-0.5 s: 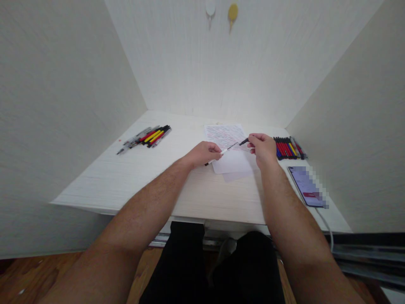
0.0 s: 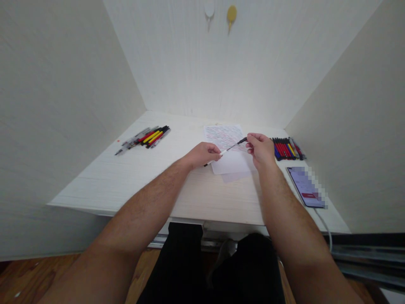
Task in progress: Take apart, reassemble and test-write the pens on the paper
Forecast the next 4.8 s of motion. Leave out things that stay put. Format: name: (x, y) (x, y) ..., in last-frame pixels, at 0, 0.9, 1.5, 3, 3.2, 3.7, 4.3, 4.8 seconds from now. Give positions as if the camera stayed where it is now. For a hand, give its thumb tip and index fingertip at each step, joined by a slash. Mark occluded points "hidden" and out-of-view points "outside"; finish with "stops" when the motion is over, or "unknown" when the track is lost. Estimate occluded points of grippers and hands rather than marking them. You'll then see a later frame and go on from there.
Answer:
white pen with black clip: (219, 156) (220, 155) (220, 154) (221, 153) (223, 152) (222, 152) (237, 142) (239, 141)
black pen grip tip: (242, 141) (230, 147) (230, 149) (232, 145) (233, 144) (233, 144) (250, 135) (252, 131)
left hand: (220, 159)/(220, 158) (219, 157)/(218, 160) (219, 157)/(218, 159) (221, 155)/(219, 159) (221, 155)/(219, 159) (222, 155)/(220, 158) (225, 154)/(228, 150) (220, 156)/(223, 149)
right hand: (247, 136)/(249, 136) (233, 143)/(235, 143) (232, 141)/(239, 148) (228, 145)/(230, 147) (228, 143)/(230, 147) (233, 139)/(234, 146) (244, 132)/(245, 139) (244, 135)/(245, 133)

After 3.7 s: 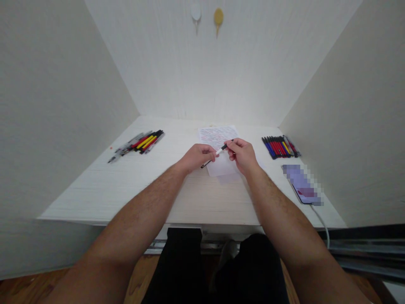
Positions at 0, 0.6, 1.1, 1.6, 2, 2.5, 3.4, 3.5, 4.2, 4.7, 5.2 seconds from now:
white pen with black clip: (217, 154) (231, 143) (233, 142) (240, 141) (234, 147) (236, 147) (238, 146) (239, 146) (241, 146) (229, 147) (228, 146)
black pen grip tip: (227, 145) (243, 136) (245, 132) (226, 149) (223, 153) (225, 153) (227, 151) (228, 152) (232, 143) (235, 134) (236, 133)
left hand: (217, 157)/(215, 160) (220, 156)/(222, 152) (216, 158)/(218, 151) (214, 164)/(210, 149) stops
right hand: (226, 140)/(228, 148) (238, 133)/(239, 140) (237, 136)/(239, 134) (229, 144)/(228, 145) (226, 149)/(226, 157) (227, 149)/(227, 156) (232, 147)/(230, 156) (230, 148)/(229, 155) (235, 145)/(233, 140) (230, 144)/(229, 136) (228, 142)/(230, 136)

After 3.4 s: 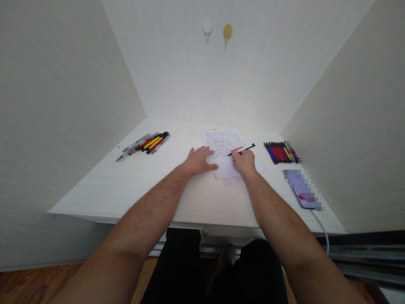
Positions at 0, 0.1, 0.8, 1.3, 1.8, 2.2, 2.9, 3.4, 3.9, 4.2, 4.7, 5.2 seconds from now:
white pen with black clip: (242, 150) (242, 150) (245, 150) (234, 151) (233, 149) (233, 146) hidden hidden hidden hidden hidden hidden
black pen grip tip: (230, 155) (231, 155) (235, 146) (239, 138) (240, 137) (234, 135) hidden hidden hidden hidden hidden hidden
right hand: (235, 151)/(234, 159) (234, 151)/(232, 159) (238, 149)/(237, 144) (234, 148)/(233, 140) (232, 146)/(234, 140) (229, 147)/(235, 141) (267, 153)/(267, 152) (258, 156)/(260, 158) (254, 156)/(261, 158) (255, 155)/(262, 158) (252, 154)/(259, 157) (245, 150)/(249, 147)

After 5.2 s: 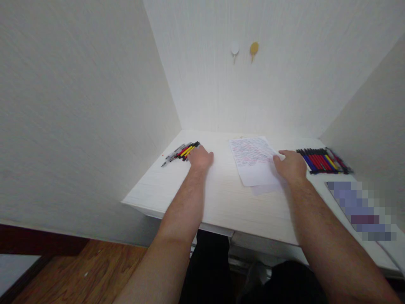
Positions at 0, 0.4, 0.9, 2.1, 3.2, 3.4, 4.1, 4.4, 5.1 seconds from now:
clear pen barrel with clicker: hidden (207, 152) (251, 160) (252, 163) (248, 171) (248, 172) stops
clear pen front section: hidden hidden hidden (260, 158) (259, 158) (259, 159) (273, 151) (278, 149) hidden
left hand: (211, 153)/(203, 150) (206, 156)/(204, 154) (246, 165)/(248, 162) (256, 167)/(254, 165) (253, 166)/(256, 162) (252, 168)/(256, 164) stops
right hand: (276, 156)/(280, 153) (273, 156)/(275, 153) (258, 151)/(260, 159) (262, 153)/(263, 155) (260, 151)/(263, 154) (259, 154)/(261, 156) (273, 144)/(275, 149) (283, 141)/(284, 146) (273, 163)/(277, 162)

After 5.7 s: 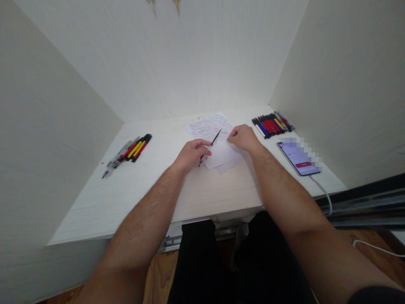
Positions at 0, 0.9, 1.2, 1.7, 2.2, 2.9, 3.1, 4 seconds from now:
clear pen barrel with clicker: (204, 158) (209, 159) (214, 155) (214, 155) (214, 155) hidden hidden (212, 155)
black ink refill: (216, 138) (228, 148) (232, 147) (232, 147) (232, 147) (226, 147) (222, 147) (224, 125)
left hand: (210, 152)/(212, 146) (211, 149)/(212, 144) (191, 143)/(193, 141) (192, 146)/(194, 144) (197, 145)/(198, 146) (218, 157)/(211, 154) (211, 155)/(209, 156) (215, 150)/(218, 150)
right hand: (231, 138)/(231, 137) (226, 140)/(227, 141) (249, 127)/(247, 128) (249, 128)/(247, 128) (239, 135)/(238, 135) (230, 149)/(231, 147) (228, 148)/(229, 146) (224, 120)/(227, 120)

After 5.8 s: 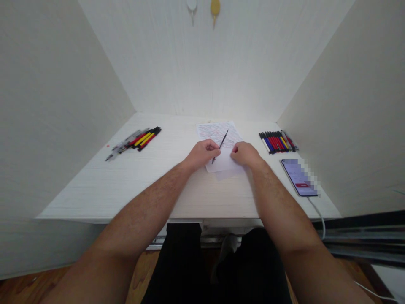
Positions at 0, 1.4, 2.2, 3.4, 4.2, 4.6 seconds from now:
black ink refill: (223, 139) (227, 144) (228, 147) (224, 145) stops
clear pen front section: hidden (239, 139) (244, 135) (230, 140) stops
right hand: (234, 155)/(233, 153) (237, 134)/(237, 131) (250, 124)/(255, 121) (231, 134)/(233, 132) (233, 135)/(232, 134) (230, 133)/(235, 139)

